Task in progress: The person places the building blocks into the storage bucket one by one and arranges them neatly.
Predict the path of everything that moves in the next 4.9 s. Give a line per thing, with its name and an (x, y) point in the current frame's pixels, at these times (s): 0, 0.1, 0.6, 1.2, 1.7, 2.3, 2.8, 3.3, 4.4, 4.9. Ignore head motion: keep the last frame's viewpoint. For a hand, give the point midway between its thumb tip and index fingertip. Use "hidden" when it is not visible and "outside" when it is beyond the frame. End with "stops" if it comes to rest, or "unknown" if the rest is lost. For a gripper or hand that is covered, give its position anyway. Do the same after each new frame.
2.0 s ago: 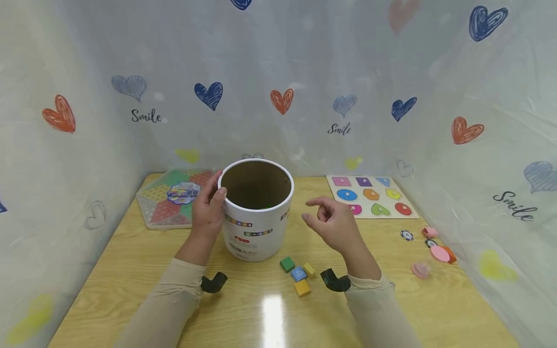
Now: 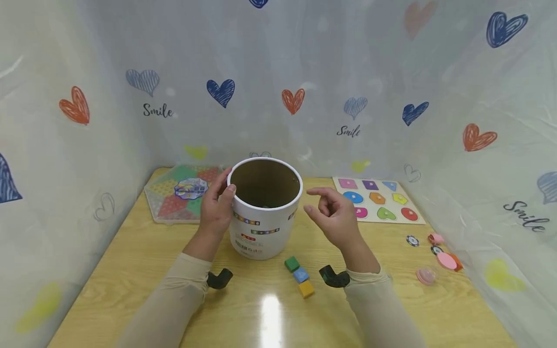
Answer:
dark green block: (292, 263) (292, 263) (292, 264) (293, 258) (295, 196) (273, 206) stops
blue block: (301, 276) (301, 276) (301, 276) (301, 276) (301, 276) (301, 276) (302, 275) (298, 277) (295, 265) (286, 198)
right hand: (304, 203) (304, 216) (291, 269) (294, 262) (301, 201) (304, 234) (304, 275) (299, 276) (292, 265) (297, 189)

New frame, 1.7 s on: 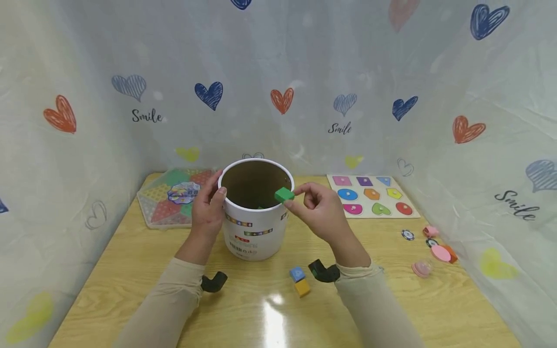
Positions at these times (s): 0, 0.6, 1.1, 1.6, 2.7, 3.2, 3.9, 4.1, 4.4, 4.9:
dark green block: (284, 195) (264, 206) (264, 206) (264, 206) (264, 206) (264, 206) hidden hidden hidden hidden
blue block: (298, 274) (298, 274) (296, 275) (292, 277) (289, 265) (275, 198) (256, 207) stops
orange-yellow block: (302, 287) (302, 287) (302, 287) (302, 287) (302, 287) (302, 287) (302, 287) (302, 287) (295, 300) (295, 279)
right hand: (290, 201) (296, 233) (298, 274) (294, 276) (286, 265) (286, 188) (294, 287) (292, 301) (290, 304) (288, 275)

